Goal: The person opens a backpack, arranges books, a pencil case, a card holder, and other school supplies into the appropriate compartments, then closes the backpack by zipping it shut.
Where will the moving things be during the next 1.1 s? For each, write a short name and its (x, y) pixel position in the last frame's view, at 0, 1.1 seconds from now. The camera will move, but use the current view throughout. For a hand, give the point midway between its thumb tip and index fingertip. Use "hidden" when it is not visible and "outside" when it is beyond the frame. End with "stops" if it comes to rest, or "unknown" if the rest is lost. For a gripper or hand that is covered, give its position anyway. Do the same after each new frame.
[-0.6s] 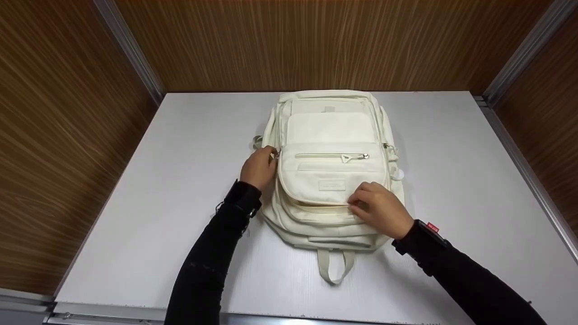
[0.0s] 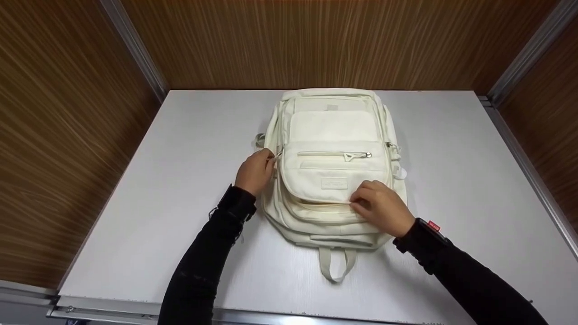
left hand: (280, 158) (280, 184)

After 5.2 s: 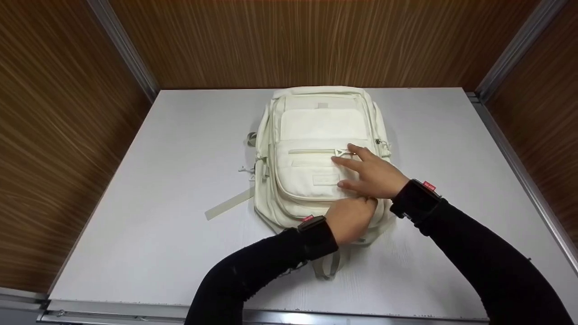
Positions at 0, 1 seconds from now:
left hand: (371, 209) (385, 201)
right hand: (342, 170) (369, 160)

